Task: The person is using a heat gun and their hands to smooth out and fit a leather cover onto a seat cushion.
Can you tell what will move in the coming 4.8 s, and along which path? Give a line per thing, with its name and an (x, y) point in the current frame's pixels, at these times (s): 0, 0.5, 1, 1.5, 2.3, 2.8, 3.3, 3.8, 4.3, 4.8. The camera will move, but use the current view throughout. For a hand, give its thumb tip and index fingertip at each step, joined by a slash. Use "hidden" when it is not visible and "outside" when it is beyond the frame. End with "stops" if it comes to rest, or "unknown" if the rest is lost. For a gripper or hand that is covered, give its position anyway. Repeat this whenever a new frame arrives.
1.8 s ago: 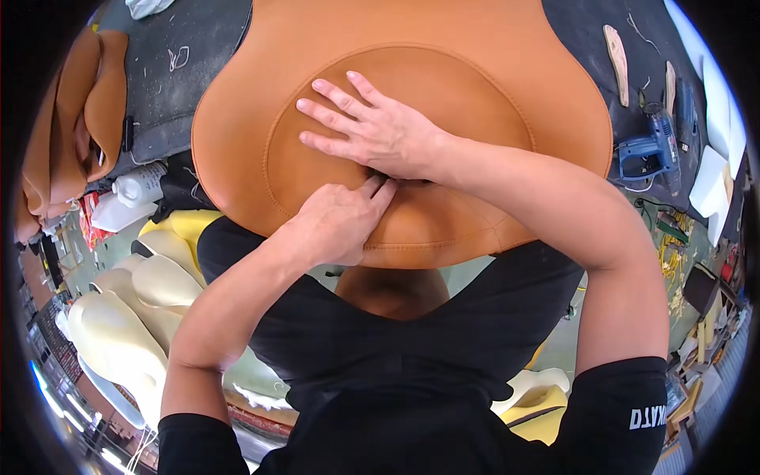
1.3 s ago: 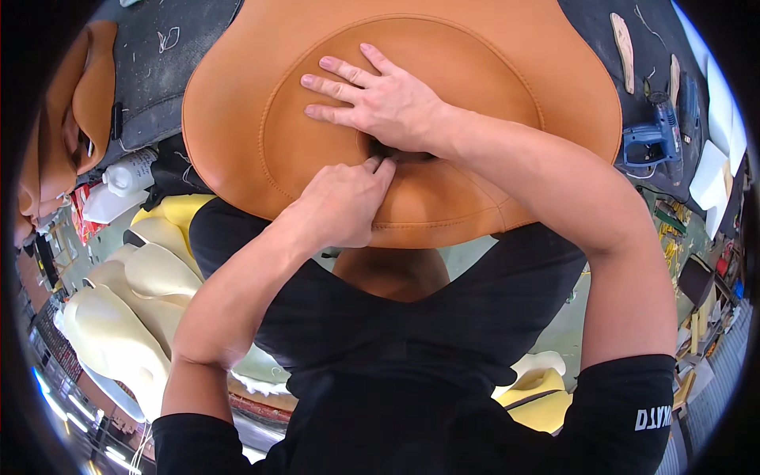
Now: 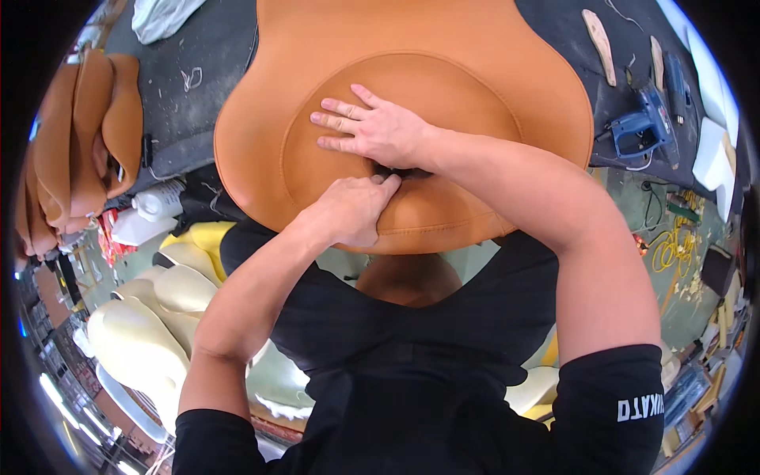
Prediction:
tan leather seat cushion: (401, 83) (437, 79) (438, 80) (425, 77) (481, 84) (460, 79) (486, 93) (466, 92) (460, 90) (439, 86)
blue heat gun: (650, 126) (650, 126) (650, 126) (650, 126) (650, 126) (650, 117) (689, 160) (503, 169) (491, 162) (572, 181)
left hand: (376, 224)/(386, 185) (311, 206)/(331, 196) (351, 213)/(359, 203) (352, 209)/(357, 206) (307, 230)/(318, 222) (299, 256)/(307, 250) (310, 198)/(322, 194) (304, 200)/(315, 197) (311, 203)/(322, 199) (343, 197)/(346, 190)
right hand: (357, 145)/(323, 139) (352, 142)/(317, 138) (351, 147)/(319, 142) (349, 144)/(318, 140) (678, 151)/(682, 153) (628, 109)/(639, 132) (699, 251)/(665, 197) (504, 232)/(494, 214) (488, 224)/(481, 212) (558, 253)/(549, 215)

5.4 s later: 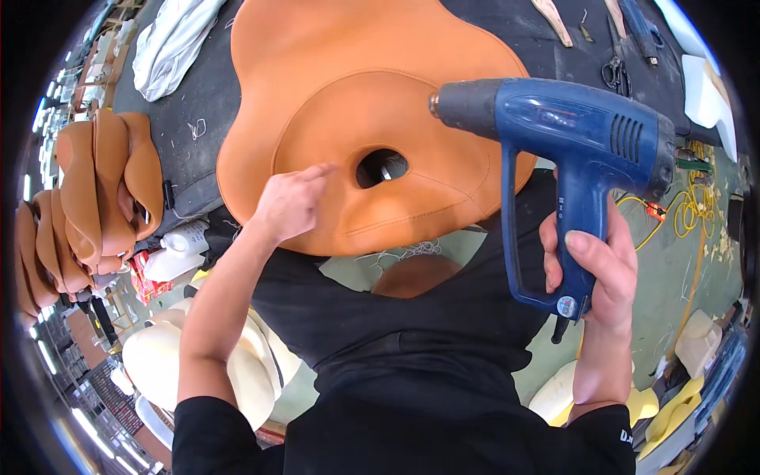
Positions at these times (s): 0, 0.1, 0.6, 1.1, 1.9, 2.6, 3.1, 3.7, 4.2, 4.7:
tan leather seat cushion: (370, 95) (367, 96) (332, 121) (346, 107) (342, 89) (345, 75) (346, 70) (362, 59) (358, 60) (419, 67)
blue heat gun: (572, 142) (584, 145) (561, 181) (585, 162) (587, 152) (465, 176) (651, 162) (688, 226) (673, 214) hidden
left hand: (312, 198)/(319, 192) (288, 199)/(292, 192) (242, 207)/(253, 187) (332, 205)/(327, 206) (311, 191)/(320, 178) (311, 146)/(293, 167) (298, 148)/(284, 171) (296, 141)/(255, 166) (308, 151)/(307, 168) (498, 236)/(497, 234)
right hand: (572, 234)/(557, 195) (587, 235)/(570, 196) (574, 279)/(560, 196) (581, 288)/(583, 163) (570, 274)/(586, 171) (501, 276)/(522, 208) (597, 248)/(618, 200) (626, 272)/(646, 242) (610, 270)/(628, 234) (643, 241)/(658, 155)

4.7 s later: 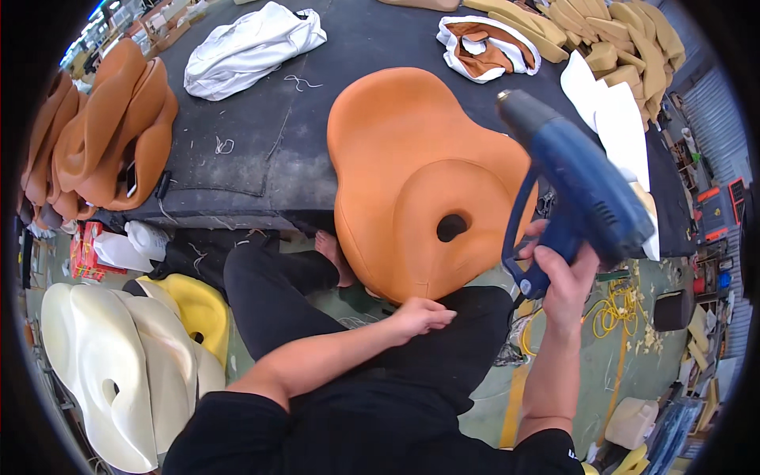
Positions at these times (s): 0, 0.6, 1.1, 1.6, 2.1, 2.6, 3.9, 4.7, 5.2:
blue heat gun: (576, 188) (425, 129) (383, 118) (434, 138) (395, 138) (467, 152) (571, 145) (568, 151) (576, 142)
left hand: (446, 306)/(443, 309) (373, 214)/(342, 204) (377, 218)/(345, 207) unknown
right hand: (542, 251)/(549, 218) (434, 166)/(440, 158) (393, 150)/(401, 142) (445, 172)/(455, 164) (408, 170)/(417, 163) (477, 187)/(485, 179) (553, 180)/(555, 184) (544, 193)/(553, 180) (551, 189)/(562, 172)

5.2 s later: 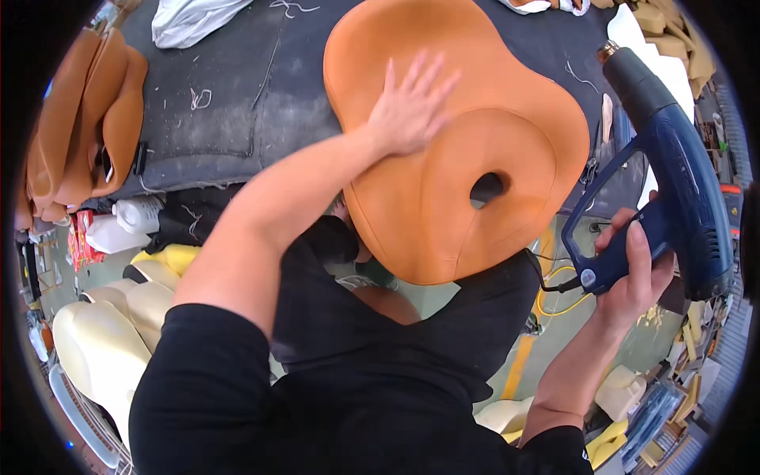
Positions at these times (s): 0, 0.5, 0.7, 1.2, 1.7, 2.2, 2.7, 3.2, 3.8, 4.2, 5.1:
blue heat gun: (671, 172) (657, 169) (667, 184) (665, 185) (673, 192) (675, 193) (663, 179) (683, 200) (680, 186) (686, 204) (697, 223)
left hand: (442, 121)/(443, 81) (410, 109)/(409, 68) (423, 106)/(428, 61) (437, 122)/(436, 82) (460, 145)/(471, 105) (427, 113)/(430, 72) (450, 130)/(459, 91) (428, 57)/(416, 11) (407, 116)/(411, 78) (404, 92)/(404, 50) (442, 130)/(434, 90)
right hand: (631, 224)/(641, 193) (623, 224)/(635, 194) (628, 229)/(645, 197) (623, 235)/(640, 199) (630, 244)/(645, 206) (635, 241)/(650, 206) (628, 229)/(644, 197) (646, 250)/(661, 214) (639, 237)/(655, 203) (641, 256)/(658, 221) (643, 272)/(667, 232)

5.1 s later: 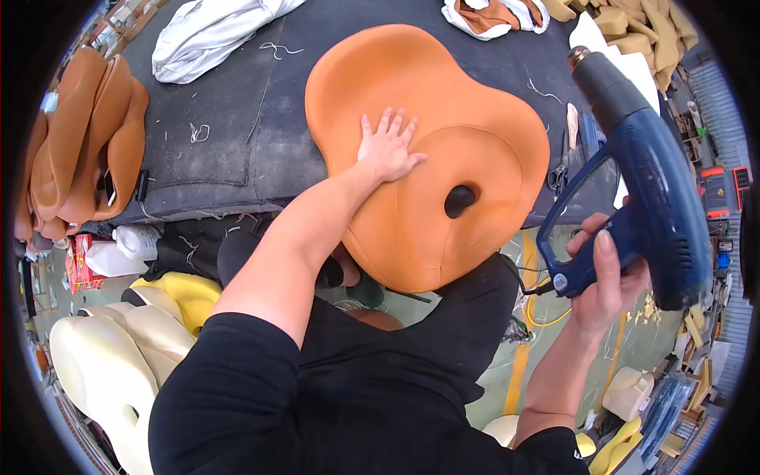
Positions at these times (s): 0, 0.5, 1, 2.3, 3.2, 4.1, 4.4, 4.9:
tan leather seat cushion: (425, 150) (426, 151) (352, 131) (359, 169) (370, 172) stops
blue heat gun: (647, 178) (632, 195) (642, 216) (512, 178) (513, 150) (596, 190) (591, 208) (558, 212)
left hand: (417, 152)/(409, 117) (387, 292)/(406, 270) (312, 224)/(303, 163) (407, 300)/(404, 247) (423, 290)/(418, 248) (451, 206)/(472, 172) (407, 145)/(417, 116) (357, 134)/(353, 105)
right hand: (601, 234)/(621, 197) (593, 245)/(607, 216) (605, 254)/(618, 232) (525, 224)/(524, 201) (529, 191)/(532, 176) (587, 228)/(591, 216) (583, 245)/(587, 233) (555, 262)/(558, 236)

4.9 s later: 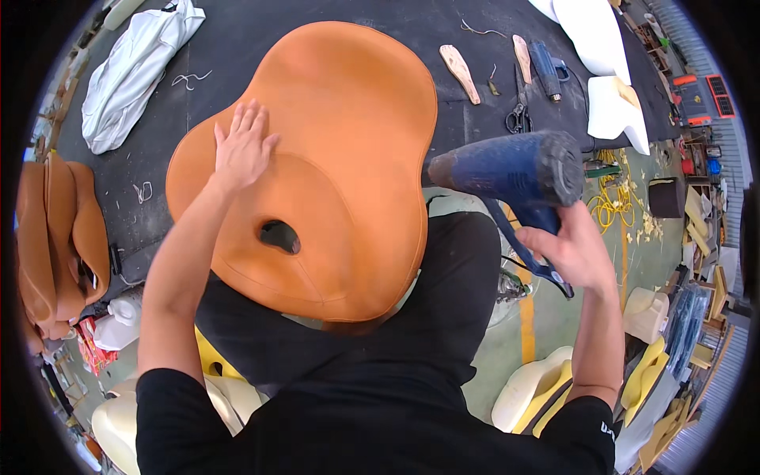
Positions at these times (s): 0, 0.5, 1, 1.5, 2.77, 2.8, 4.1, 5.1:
tan leather seat cushion: (311, 171) (287, 175) (278, 180) (274, 186) (288, 175) (287, 177) (283, 176) (295, 177)
blue heat gun: (517, 176) (445, 145) (395, 170) (343, 184) (588, 136) (588, 134) (615, 161) (622, 179)
left hand: (278, 140)/(266, 110) (357, 314)/(333, 264) (342, 318)/(301, 273) (344, 318)/(304, 273) (381, 161)/(353, 122) (381, 163)/(354, 124) (396, 166)/(376, 115) (390, 118)/(361, 64)
right hand: (523, 237)/(522, 203) (473, 208)/(470, 186) (434, 224)/(435, 197) (384, 240)/(385, 217) (577, 188)/(581, 181) (577, 185)/(580, 180) (598, 210)/(597, 204) (602, 217)/(601, 214)

